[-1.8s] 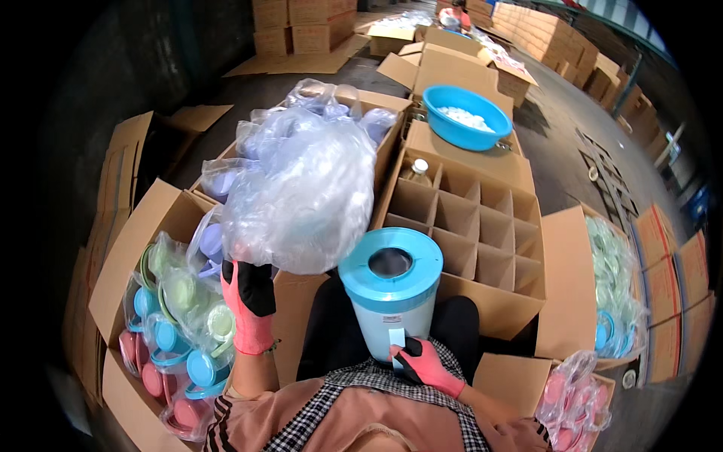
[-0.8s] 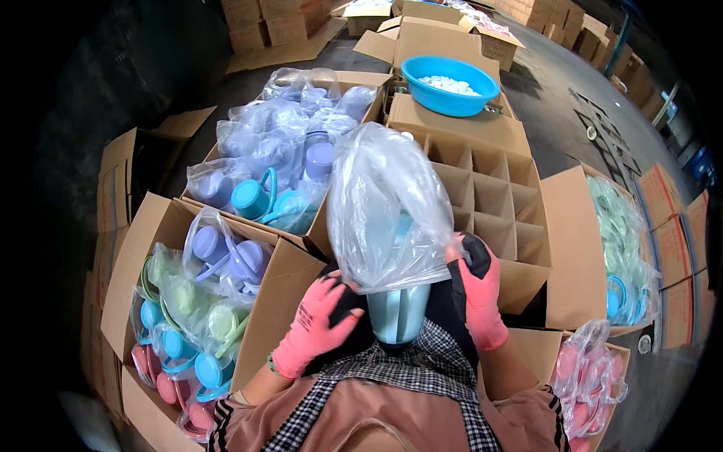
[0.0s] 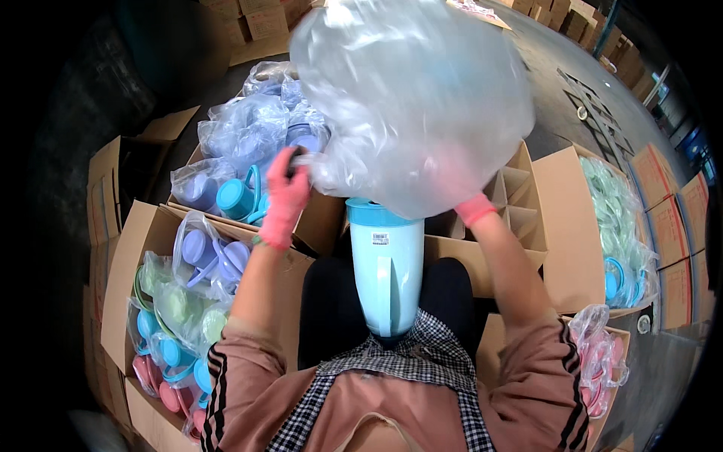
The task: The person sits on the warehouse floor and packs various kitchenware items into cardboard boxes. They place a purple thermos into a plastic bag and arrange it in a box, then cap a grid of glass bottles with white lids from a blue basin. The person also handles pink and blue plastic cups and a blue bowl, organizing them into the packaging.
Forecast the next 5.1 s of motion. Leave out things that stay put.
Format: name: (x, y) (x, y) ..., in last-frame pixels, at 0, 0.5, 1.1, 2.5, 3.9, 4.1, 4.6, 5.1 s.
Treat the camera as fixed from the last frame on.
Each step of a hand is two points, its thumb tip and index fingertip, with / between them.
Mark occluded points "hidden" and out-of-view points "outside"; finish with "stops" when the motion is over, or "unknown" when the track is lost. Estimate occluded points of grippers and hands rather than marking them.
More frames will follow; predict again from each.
light blue thermos: (386, 262) (386, 262) (389, 256) (320, 284) (344, 306) (371, 354) (385, 316) (367, 280)
clear plastic bag: (412, 107) (363, 165) (391, 223) (348, 253) (387, 262) (401, 300) (411, 308) (390, 283)
left hand: (307, 162)/(304, 153) (348, 228)/(350, 217) (360, 332)/(363, 328) (294, 355)/(297, 343) (388, 327)/(390, 303) (412, 406)/(430, 366) (241, 200)/(230, 194) (218, 191)/(218, 181)
right hand: (423, 174)/(415, 164) (434, 197)/(429, 196) (428, 260)/(428, 255) (404, 337)/(402, 315) (487, 328)/(487, 279) (542, 322)/(527, 241) (486, 311)/(475, 281) (456, 287)/(450, 261)

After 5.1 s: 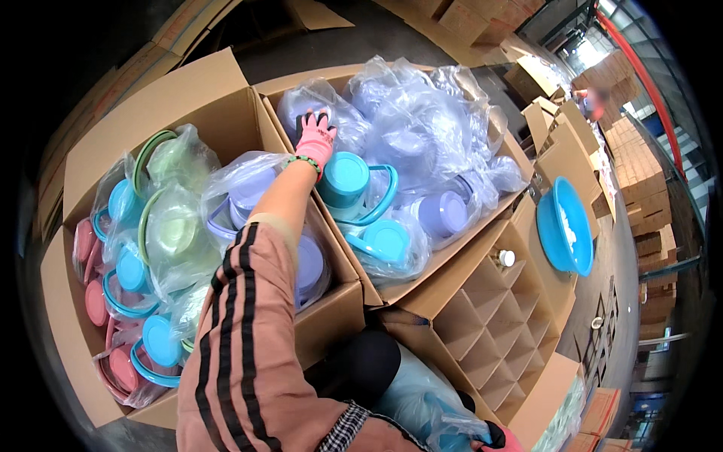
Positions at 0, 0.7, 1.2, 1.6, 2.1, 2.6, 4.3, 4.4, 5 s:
light blue thermos: (421, 401) (432, 426) outside (569, 227) (347, 90) (326, 125) (318, 133) stops
clear plastic bag: (421, 399) (433, 426) outside (582, 233) (337, 90) (323, 135) (303, 128) stops
purple thermos: (307, 118) (350, 86) (188, 263) (199, 260) (206, 270) (199, 270) outside outside (432, 445)
clear plastic bag: (317, 113) (340, 89) (183, 260) (197, 255) (201, 265) (198, 264) outside outside (406, 433)
left hand: (324, 138)/(332, 126) (274, 23)/(283, 33) (98, 276)/(121, 266) (130, 320)/(146, 313) (121, 323)/(133, 316) (118, 329)/(127, 324) outside outside (354, 421)/(374, 388)
right hand: (475, 448)/(479, 421) outside/(484, 430) outside/(612, 432) unknown

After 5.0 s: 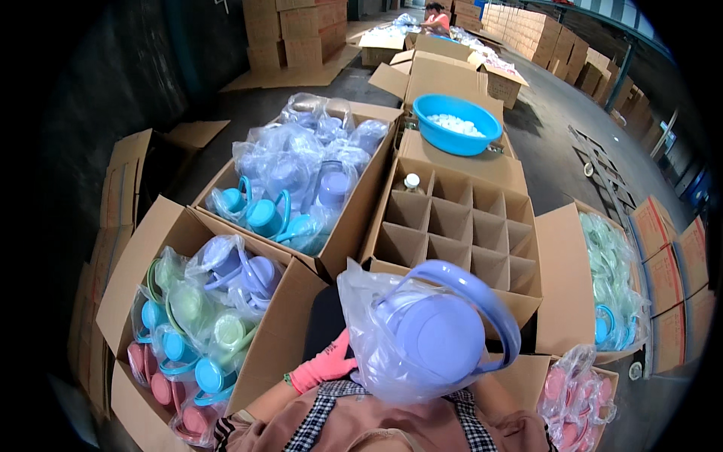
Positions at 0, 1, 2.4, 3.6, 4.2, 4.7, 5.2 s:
purple thermos: (424, 337) (409, 320) (442, 302) (440, 266) (388, 294) (446, 252) (374, 309)
clear plastic bag: (384, 333) (364, 313) (406, 301) (373, 332) (362, 333) (361, 310) (387, 369)
round purple thermos base cap: hidden hidden hidden (477, 205) (394, 248) (501, 205) (372, 268)
left hand: (366, 362)/(363, 326) (367, 366)/(365, 328) (361, 341)/(367, 321) (385, 357)/(388, 346) (368, 364)/(360, 361) (378, 352)/(382, 339) (385, 371)/(393, 354)
right hand: (449, 318)/(442, 301) (485, 325)/(511, 285) (426, 335)/(426, 305) (432, 345)/(436, 334) (403, 357)/(406, 348) (423, 336)/(424, 325) (394, 375)/(389, 363)

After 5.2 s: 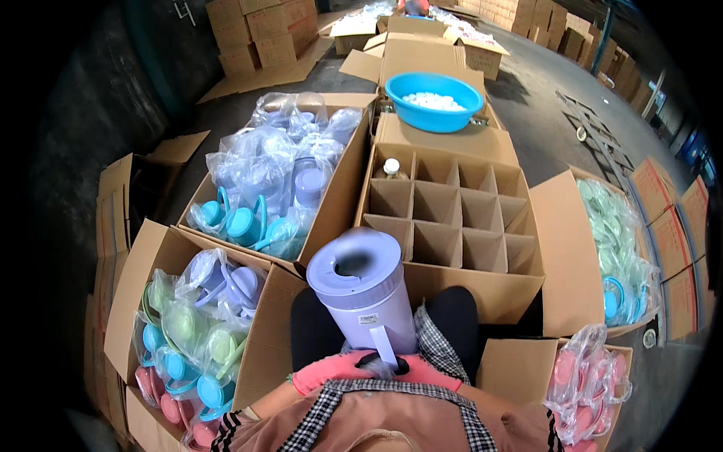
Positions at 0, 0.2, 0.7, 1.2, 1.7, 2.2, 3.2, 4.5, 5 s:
purple thermos: (368, 305) (375, 302) (386, 298) (396, 290) (397, 296) (397, 296) (397, 296) (382, 298) (385, 289)
round purple thermos base cap: (355, 266) (370, 254) (383, 255) (393, 243) (359, 185) (344, 201) (351, 198) (292, 262) (370, 201)
silver glass thermos liner with white lid: (391, 174) (391, 174) (391, 174) (391, 174) (391, 174) (391, 174) (396, 169) (383, 242) (386, 257)
left hand: (377, 374)/(386, 354) (337, 340)/(350, 315) (357, 263)/(349, 233) (408, 330)/(403, 283) (341, 198)/(337, 182) (335, 211)/(332, 207) (330, 217)/(334, 211) (307, 243)/(328, 233) (329, 205)/(315, 170)
right hand: (391, 375)/(386, 362) (401, 366)/(399, 355) (434, 260)/(438, 238) (462, 213)/(430, 205) (366, 209)/(373, 175) (391, 166)/(391, 193) (398, 157)/(409, 145) (401, 259)/(405, 226) (438, 160)/(399, 174)

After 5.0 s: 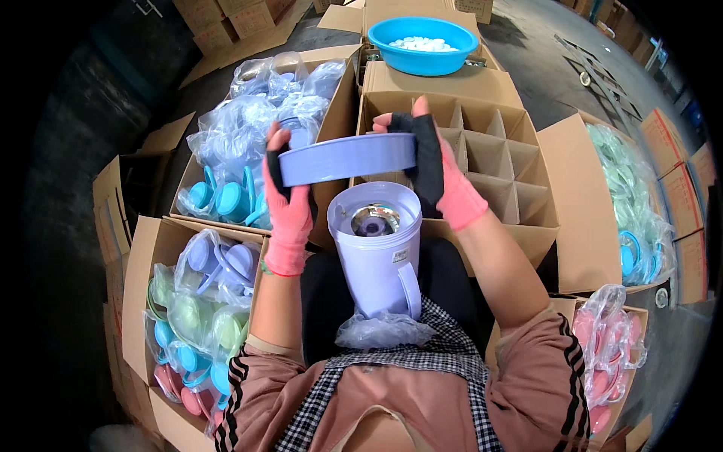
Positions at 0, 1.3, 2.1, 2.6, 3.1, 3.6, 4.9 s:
purple thermos: (378, 258) (377, 265) (383, 263) (370, 264) (384, 265) (383, 273) (398, 257)
clear plastic bag: (384, 332) (384, 332) (384, 332) (384, 332) (384, 332) (384, 332) (160, 286)
round purple thermos base cap: (348, 158) (372, 216) (378, 214) (367, 221) (388, 232) (388, 244) (412, 219)
left hand: (301, 171)/(280, 134) (363, 276)/(352, 235) (331, 215)/(324, 194) (321, 207)/(329, 191) (340, 205)/(366, 199) (342, 212)/(368, 218) (98, 341)/(98, 314)
right hand: (423, 101)/(380, 123) (418, 261)/(410, 226) (430, 172)/(416, 172) (413, 202)/(402, 202) (416, 223)/(413, 200) (393, 249)/(389, 235) (428, 299)/(407, 309)

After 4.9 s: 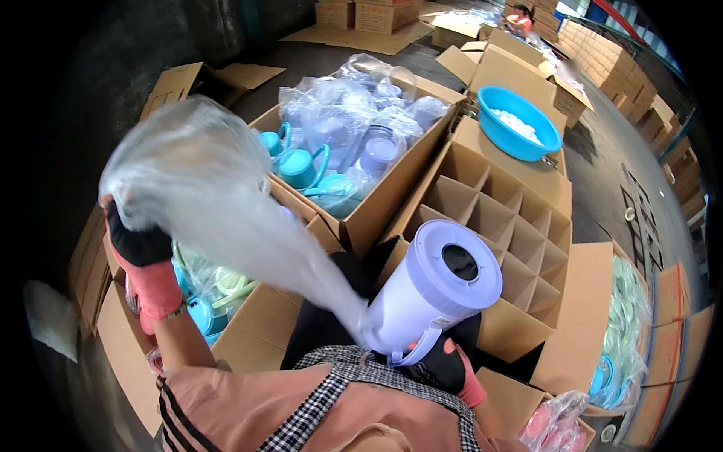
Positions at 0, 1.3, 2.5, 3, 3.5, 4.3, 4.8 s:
purple thermos: (427, 292) (414, 292) (444, 262) (444, 250) (377, 221) (181, 220) (219, 176)
clear plastic bag: (220, 198) (440, 168) (457, 221) (448, 223) (367, 195) (184, 202) (219, 192)
round purple thermos base cap: (456, 266) (436, 252) (481, 191) (478, 169) (376, 117) hidden hidden
left hand: (119, 204)/(136, 181) (383, 197)/(411, 206) (372, 280)/(380, 272) (371, 329)/(372, 312) (294, 335)/(291, 287) (151, 176)/(153, 158) (204, 186)/(204, 185)
right hand: (441, 335)/(415, 337) (477, 252)/(478, 243) (468, 321)/(473, 306) (467, 315)/(474, 303) (436, 261)/(420, 251) (368, 250)/(370, 246) (382, 308)/(385, 298)

